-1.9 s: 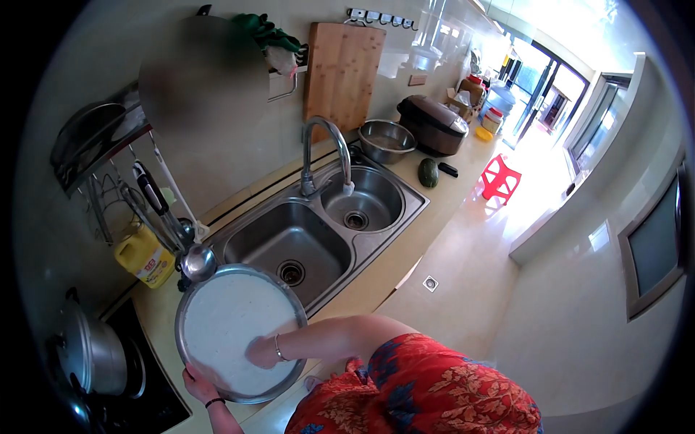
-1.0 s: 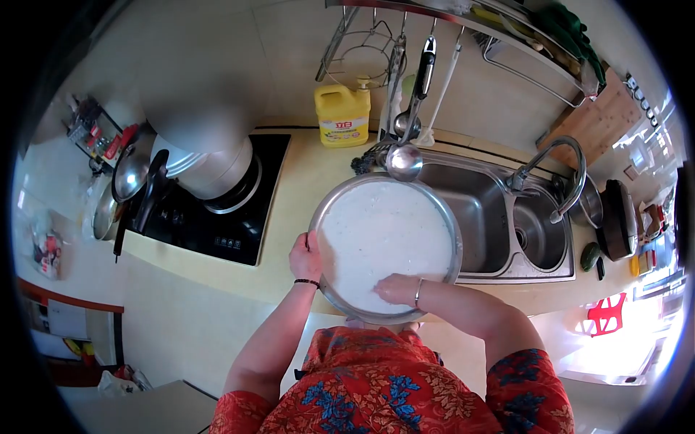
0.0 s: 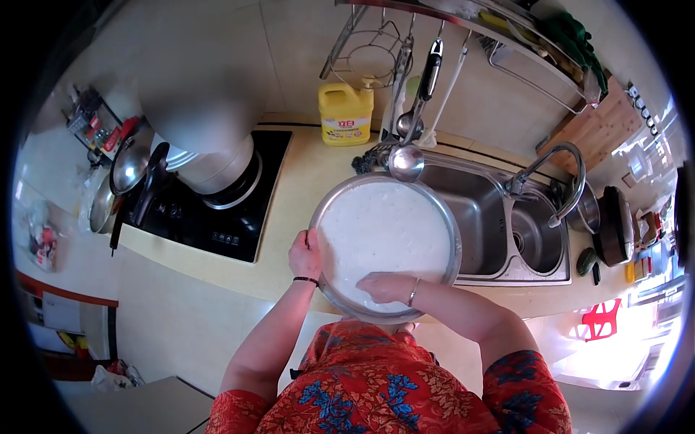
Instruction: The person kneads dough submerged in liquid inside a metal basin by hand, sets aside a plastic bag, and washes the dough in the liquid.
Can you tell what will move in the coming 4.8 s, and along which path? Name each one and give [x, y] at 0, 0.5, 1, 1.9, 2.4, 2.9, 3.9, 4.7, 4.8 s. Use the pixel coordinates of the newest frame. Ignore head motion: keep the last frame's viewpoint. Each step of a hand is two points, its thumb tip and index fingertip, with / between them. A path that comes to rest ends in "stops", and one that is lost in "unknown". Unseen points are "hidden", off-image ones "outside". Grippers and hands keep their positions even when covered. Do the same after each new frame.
white dough lump: hidden hidden [374, 247] [395, 239] [398, 250] [416, 264] hidden [358, 257] [358, 256]
right hand: [371, 294]/[362, 290] [370, 280]/[370, 280] [370, 254]/[370, 244] [392, 250]/[388, 231] [393, 272]/[402, 243] [411, 291]/[412, 288] [378, 288]/[382, 290] [364, 267]/[366, 250] [364, 271]/[365, 248]

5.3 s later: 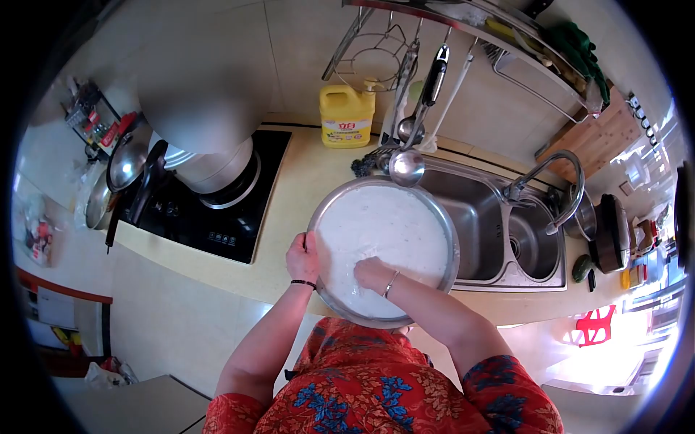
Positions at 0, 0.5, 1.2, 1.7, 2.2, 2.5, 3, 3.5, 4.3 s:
right hand: [363, 279]/[361, 277] [352, 255]/[350, 251] [386, 244]/[378, 240] [384, 241]/[383, 246] [399, 242]/[388, 241] [393, 261]/[383, 244] [393, 264]/[392, 255] [392, 258]/[391, 259] [352, 270]/[353, 271]

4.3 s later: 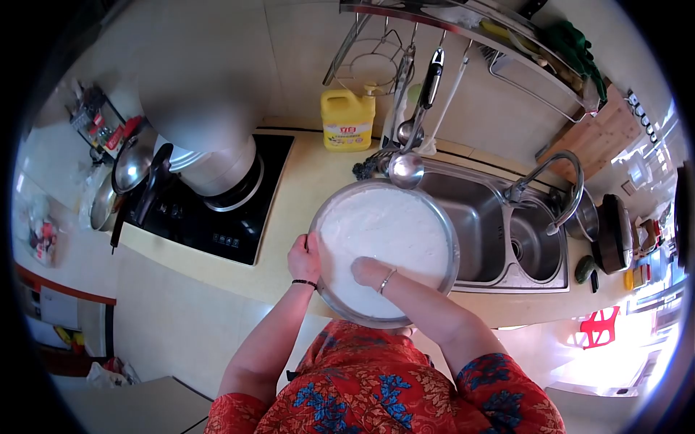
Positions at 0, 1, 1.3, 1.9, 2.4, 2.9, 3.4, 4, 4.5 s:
right hand: [353, 271]/[354, 272] [412, 295]/[413, 294] [419, 291]/[420, 291] [400, 272]/[402, 272] [380, 289]/[383, 288] [348, 277]/[345, 275] [384, 269]/[385, 270] [409, 280]/[411, 282] [398, 288]/[401, 289]

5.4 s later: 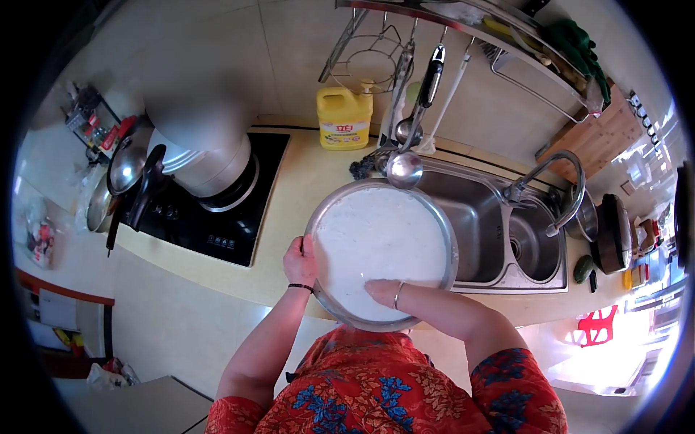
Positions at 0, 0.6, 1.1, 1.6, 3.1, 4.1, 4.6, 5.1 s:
white dough lump: hidden hidden hidden hidden [379, 261] [394, 253] stops
right hand: [370, 292]/[367, 293] [389, 258]/[390, 259] [409, 256]/[410, 256] [389, 281]/[392, 283] [393, 241]/[374, 248] [393, 255]/[387, 244] [406, 240]/[389, 238] [393, 263]/[390, 240]

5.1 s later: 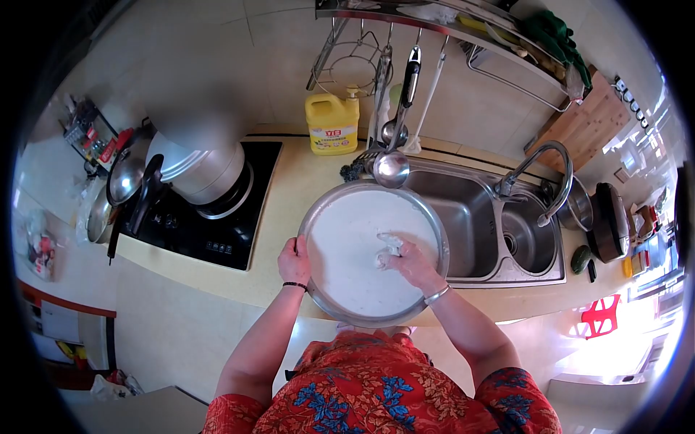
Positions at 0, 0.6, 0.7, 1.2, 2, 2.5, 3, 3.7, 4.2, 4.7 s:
right hand: [383, 260]/[379, 237] [393, 259]/[387, 250] [388, 259]/[383, 252] [390, 242]/[382, 239] [388, 259]/[389, 257] [368, 272]/[367, 273] [355, 291]/[354, 289] [374, 264]/[375, 262] [397, 278]/[398, 278] [369, 297]/[371, 298]

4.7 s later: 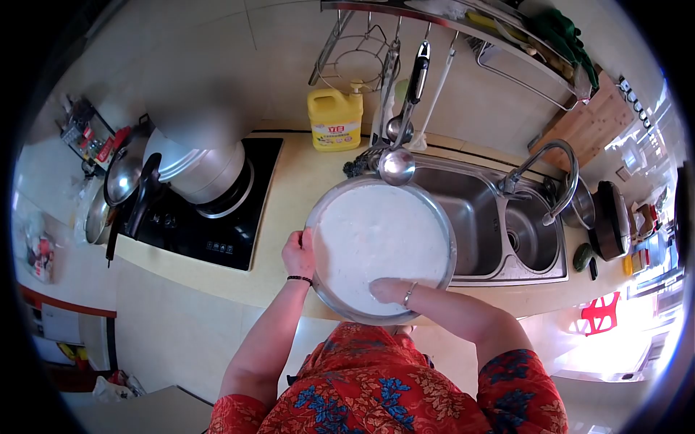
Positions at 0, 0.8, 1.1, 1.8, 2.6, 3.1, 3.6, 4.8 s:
right hand: [374, 297]/[376, 297] [385, 228]/[362, 243] [377, 248]/[367, 239] [388, 235]/[382, 240] [381, 236]/[376, 244] [369, 243]/[375, 246] [374, 232]/[371, 232] [364, 293]/[369, 295]

